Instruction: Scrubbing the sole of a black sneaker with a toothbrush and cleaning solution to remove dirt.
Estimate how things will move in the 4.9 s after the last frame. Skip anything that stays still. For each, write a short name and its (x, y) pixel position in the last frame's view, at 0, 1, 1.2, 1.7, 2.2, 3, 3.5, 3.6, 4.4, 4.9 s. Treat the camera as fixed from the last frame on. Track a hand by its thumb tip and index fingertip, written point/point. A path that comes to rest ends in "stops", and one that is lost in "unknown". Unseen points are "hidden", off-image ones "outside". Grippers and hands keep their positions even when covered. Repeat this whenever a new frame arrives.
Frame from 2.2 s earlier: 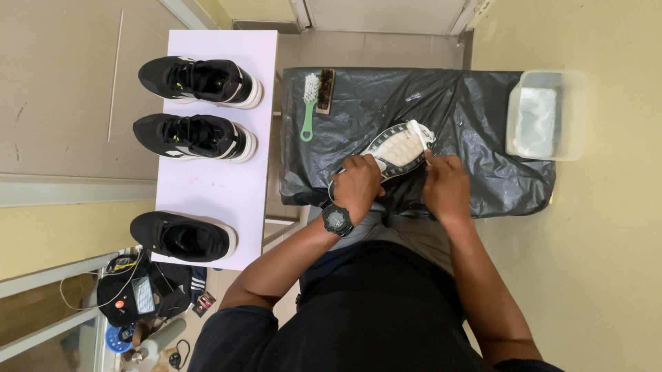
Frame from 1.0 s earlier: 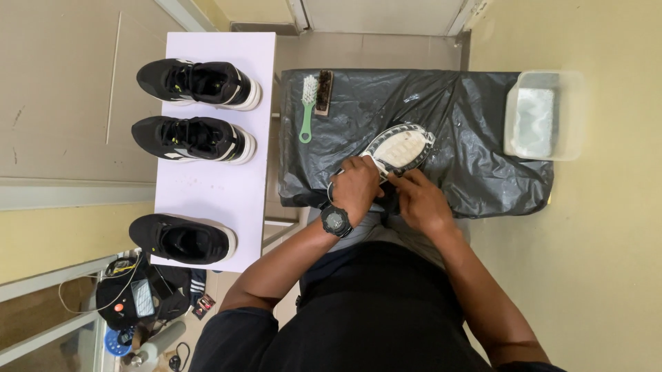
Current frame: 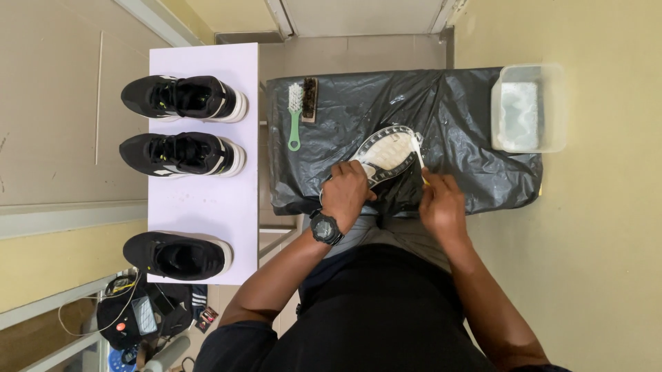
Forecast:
yellow and white toothbrush: (422, 167) (429, 164) (430, 158) (406, 193) (389, 203) (429, 157) (389, 160) (380, 172) (421, 155) (483, 139)
left hand: (373, 198)/(352, 174) (371, 196)/(352, 174) (371, 195)/(352, 174) (369, 184)/(353, 174) (372, 196)/(353, 176) (371, 201)/(354, 175) (371, 193)/(354, 175) (370, 189)/(354, 175) (373, 200)/(354, 176) (373, 198)/(352, 176)
right hand: (426, 186)/(421, 173) (434, 183)/(427, 170) (436, 175)/(429, 162) (415, 213)/(407, 200) (401, 220)/(388, 207) (433, 175)/(429, 162) (396, 175)/(390, 166) (391, 186)/(380, 176) (426, 172)/(421, 162) (483, 164)/(491, 144)

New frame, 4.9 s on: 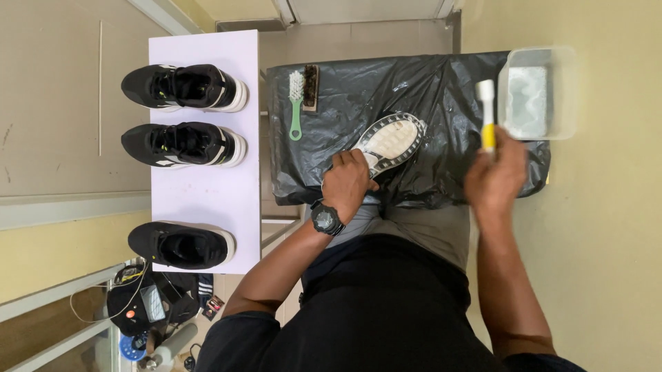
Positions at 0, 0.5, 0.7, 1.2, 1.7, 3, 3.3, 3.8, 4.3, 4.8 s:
black sneaker with white sole: (376, 154) (377, 154) (377, 154) (376, 154) (381, 156) (393, 159) stops
yellow and white toothbrush: (488, 124) (540, 114) (532, 113) (529, 117) (528, 110) stops
left hand: (374, 187)/(353, 164) (376, 190)/(353, 166) (377, 191)/(353, 166) (371, 181)/(352, 138) (375, 177)/(354, 143) (390, 166)/(369, 120) (368, 163)/(368, 112) (368, 165)/(373, 105) (375, 165)/(392, 166) (397, 156)/(389, 139)
right hand: (488, 151)/(495, 129) (544, 140)/(544, 118) (541, 136)/(535, 117) (540, 131)/(540, 104) (498, 151)/(506, 133) (397, 163)/(410, 122) (420, 153)/(429, 118) (420, 152)/(416, 119) (409, 152)/(409, 132) (416, 164)/(416, 138)

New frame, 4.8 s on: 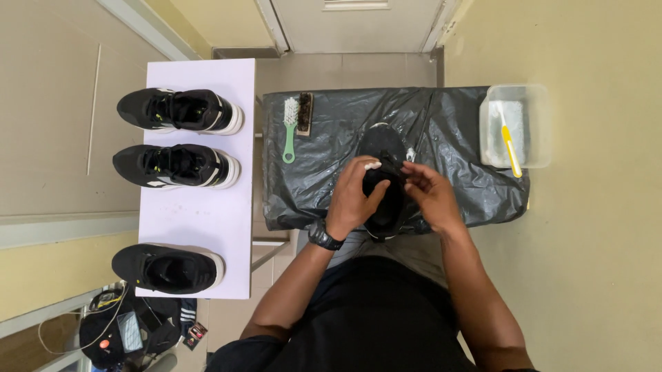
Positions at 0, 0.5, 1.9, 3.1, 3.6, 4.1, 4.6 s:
left hand: (388, 180)/(380, 164) (389, 184)/(399, 173) (377, 167)/(378, 150) (366, 187)/(359, 174) (358, 183)/(356, 172) (358, 178)/(358, 168) (334, 175)/(327, 165)
right hand: (405, 187)/(405, 163) (400, 185)/(408, 152) (402, 196)/(398, 173) (429, 153)/(440, 147) (376, 178)/(373, 175) (374, 179)/(365, 167) (400, 184)/(406, 144)

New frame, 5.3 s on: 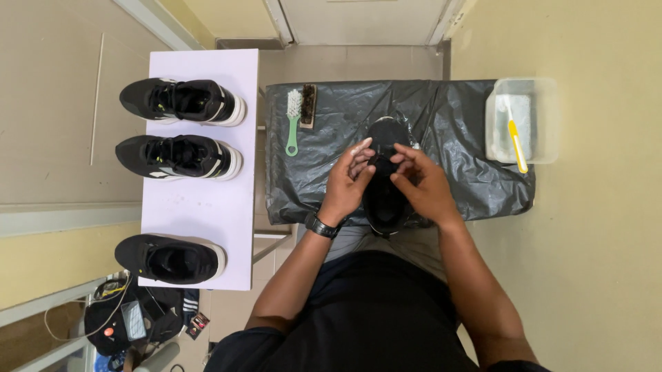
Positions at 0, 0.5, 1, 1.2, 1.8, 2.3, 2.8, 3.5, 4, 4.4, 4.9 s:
left hand: (372, 166)/(366, 139) (383, 177)/(386, 152) (378, 176)/(381, 168) (376, 170)/(379, 163) (390, 163)/(403, 145) (397, 168)/(406, 153) (400, 162)/(409, 142) (394, 133)/(389, 115) (386, 162)/(370, 139) (372, 159)/(367, 139) (367, 160)/(364, 139)
right hand: (393, 177)/(398, 145) (404, 159)/(400, 153) (403, 180)/(398, 175) (409, 177)/(403, 170) (403, 170)/(403, 166) (404, 168)/(418, 151) (403, 169)/(404, 152) (391, 162)/(398, 136) (405, 135)/(395, 111) (377, 150)/(378, 147) (381, 169)/(380, 163)

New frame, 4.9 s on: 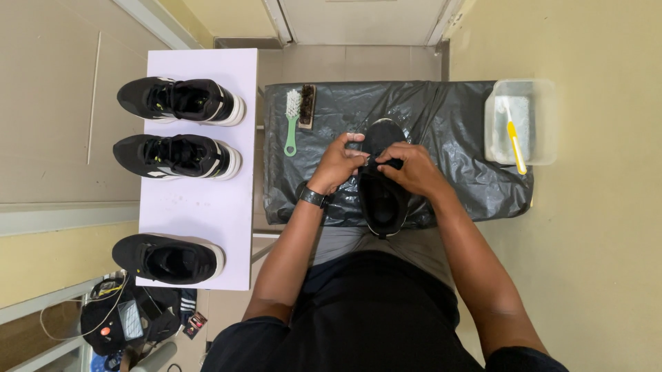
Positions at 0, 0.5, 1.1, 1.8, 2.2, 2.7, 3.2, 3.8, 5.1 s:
left hand: (365, 160)/(362, 139) (363, 158)/(361, 139) (359, 153)/(356, 133) (345, 151)/(345, 139) (355, 141)/(352, 126) (372, 158)/(382, 141) (368, 159)/(379, 156) (371, 166)/(373, 145) (383, 163)/(384, 156)
right hand: (379, 169)/(379, 163) (373, 166)/(371, 162) (387, 167)/(384, 126) (385, 169)/(377, 136) (399, 154)/(391, 133) (399, 150)/(391, 145) (396, 162)/(395, 159) (388, 186)/(399, 158) (394, 169)/(393, 156)

